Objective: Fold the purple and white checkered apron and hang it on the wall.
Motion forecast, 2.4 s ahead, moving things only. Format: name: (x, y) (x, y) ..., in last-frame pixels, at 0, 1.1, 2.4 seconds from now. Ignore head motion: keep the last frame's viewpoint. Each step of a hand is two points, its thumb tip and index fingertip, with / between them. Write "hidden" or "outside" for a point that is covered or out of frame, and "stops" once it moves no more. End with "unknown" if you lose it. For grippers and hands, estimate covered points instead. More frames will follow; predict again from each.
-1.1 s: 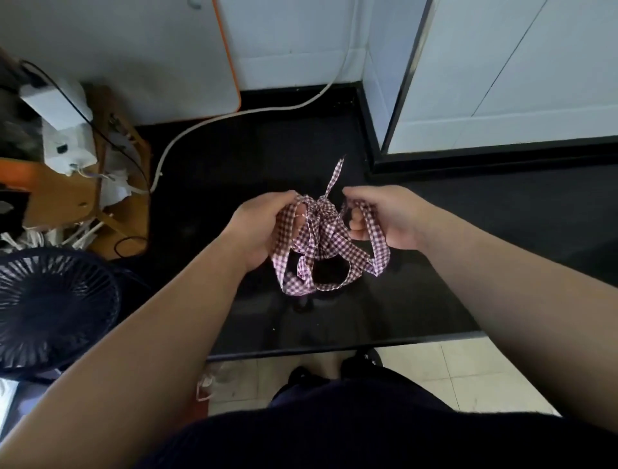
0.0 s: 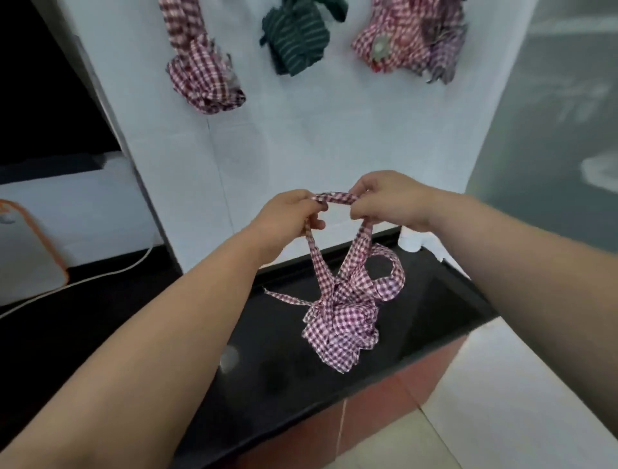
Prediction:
purple and white checkered apron: (343, 314) (447, 32) outside
left hand: (322, 206)/(327, 212) outside outside
right hand: (349, 211)/(346, 205) outside outside

